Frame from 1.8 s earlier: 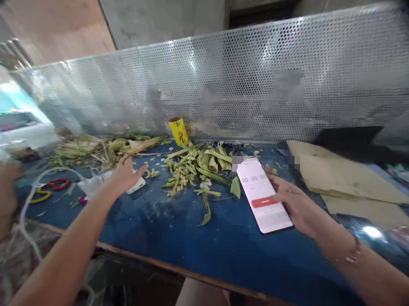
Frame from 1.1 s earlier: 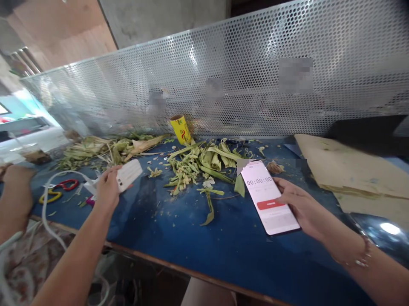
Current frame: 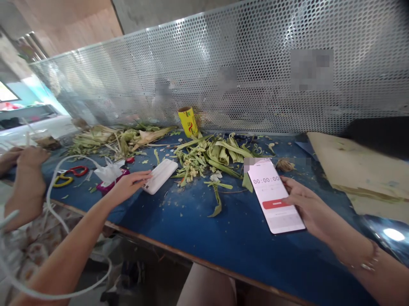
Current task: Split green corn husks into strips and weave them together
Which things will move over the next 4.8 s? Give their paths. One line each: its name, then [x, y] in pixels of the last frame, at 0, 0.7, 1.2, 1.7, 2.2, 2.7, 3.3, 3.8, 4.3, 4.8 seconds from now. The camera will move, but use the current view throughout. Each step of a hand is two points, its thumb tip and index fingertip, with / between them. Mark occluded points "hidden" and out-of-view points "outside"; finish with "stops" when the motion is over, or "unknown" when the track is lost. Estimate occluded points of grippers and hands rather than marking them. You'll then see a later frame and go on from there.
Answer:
smartphone with lit timer screen: [275, 196] [271, 198] [263, 195] [268, 197] [258, 193] [246, 192] [205, 161] [175, 145] [178, 146] [179, 146]
left hand: [151, 182]/[152, 178] [148, 187]/[153, 184] [136, 189]/[149, 186] [152, 184]/[155, 182] [154, 185]/[161, 176] [156, 182]/[161, 176] [166, 164]/[169, 168] [167, 165]/[167, 169] [168, 166]/[170, 169] [168, 166]/[171, 168]
right hand: [275, 197]/[268, 179] [274, 200]/[266, 181] [268, 198]/[260, 178] [269, 199]/[264, 181] [260, 194]/[253, 175] [249, 195]/[243, 176] [209, 165]/[209, 152] [175, 147]/[181, 141] [177, 149]/[183, 143] [178, 148]/[185, 142]

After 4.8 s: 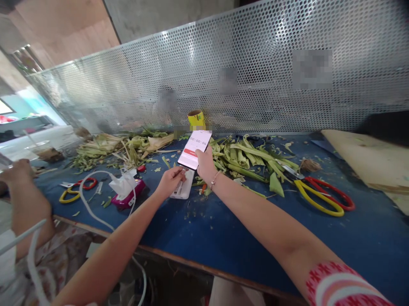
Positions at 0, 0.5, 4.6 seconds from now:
smartphone with lit timer screen: [195, 150] [194, 149] [171, 180]
left hand: [185, 172]/[187, 174] [187, 171]/[186, 178] [167, 172]/[165, 162]
right hand: [194, 152]/[200, 145] [193, 152]/[200, 145] [231, 192]/[221, 180]

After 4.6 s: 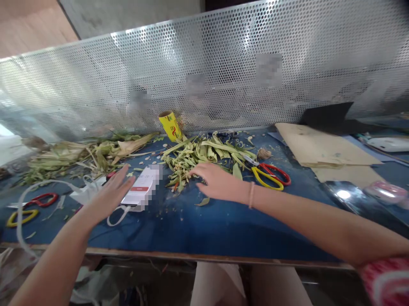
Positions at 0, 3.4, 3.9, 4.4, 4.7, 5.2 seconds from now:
cross-shaped woven husk strips: [203, 201] [214, 187] [215, 186] [229, 175] [234, 177] [229, 175]
right hand: [196, 187]/[186, 178] [222, 181]/[215, 182] [221, 181]/[215, 182] [235, 167]/[229, 168] [240, 167]/[237, 169] [241, 181]/[237, 183]

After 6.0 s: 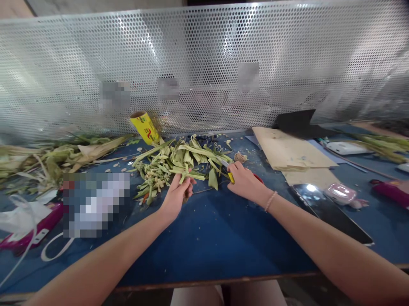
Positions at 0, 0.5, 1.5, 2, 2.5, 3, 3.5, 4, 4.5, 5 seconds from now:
cross-shaped woven husk strips: [186, 175] [191, 176] [185, 173] [174, 170] [164, 168] [185, 174] [205, 194] [188, 177] [195, 181] [198, 179]
scissors with yellow and red handles: [235, 174] [247, 165] [264, 178] stops
thin twine strand: [203, 190] [203, 190] [203, 190] [222, 192] [195, 182] [208, 142] [206, 174] [220, 171] [228, 183] [208, 193]
right hand: [234, 181]/[229, 172] [243, 169]/[242, 162] [220, 189]/[218, 185] [230, 189]/[232, 191] [196, 193]/[197, 191] [216, 136]/[213, 134] [219, 163]/[201, 156] [226, 168]/[223, 164] [203, 203]/[196, 204] [216, 193]/[209, 193]

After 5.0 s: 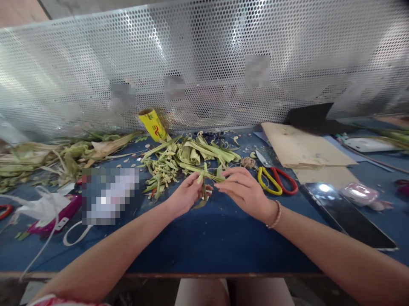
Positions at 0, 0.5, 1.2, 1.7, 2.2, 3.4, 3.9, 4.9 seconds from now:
cross-shaped woven husk strips: [204, 175] [204, 173] [206, 175] [206, 173] [203, 180] [217, 211] [217, 196] [214, 197]
thin twine strand: [215, 188] [220, 187] [217, 195] [218, 193] [218, 197] [238, 191] hidden hidden
left hand: [205, 177]/[205, 179] [203, 174]/[206, 175] [205, 180]/[210, 175] [204, 177]/[208, 168] [208, 187]/[209, 169] [218, 227]/[218, 206] [212, 195]/[213, 188] [183, 175]/[185, 173]
right hand: [223, 189]/[215, 189] [225, 177]/[215, 181] [219, 179]/[212, 186] [219, 178]/[214, 185] [218, 184]/[212, 185] [232, 174]/[226, 168] [223, 184]/[218, 184] [226, 177]/[226, 180]

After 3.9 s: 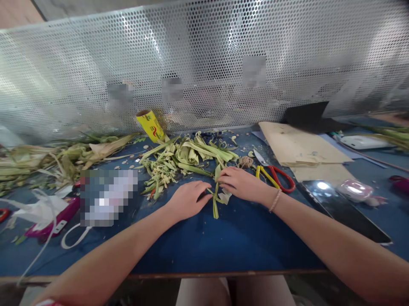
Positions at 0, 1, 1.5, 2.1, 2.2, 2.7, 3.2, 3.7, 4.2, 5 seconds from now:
long green corn husk: hidden hidden hidden hidden hidden [216, 149] [231, 137] [207, 178] [202, 183] [196, 185]
left hand: [210, 195]/[211, 187] [181, 175]/[184, 173] [179, 170]/[185, 162] [186, 171]/[188, 169] [185, 170]/[187, 168] [180, 171]/[186, 170] [193, 178]/[195, 174] [192, 175]/[200, 168] [202, 191]/[204, 185] [201, 179]/[194, 184]
right hand: [221, 184]/[217, 183] [225, 176]/[224, 179] [225, 176]/[223, 179] [226, 175]/[219, 165] [229, 172]/[224, 159] [229, 171]/[225, 165] [262, 138]/[257, 138] [227, 160]/[225, 163] [243, 148]/[241, 145] [218, 191]/[214, 179]

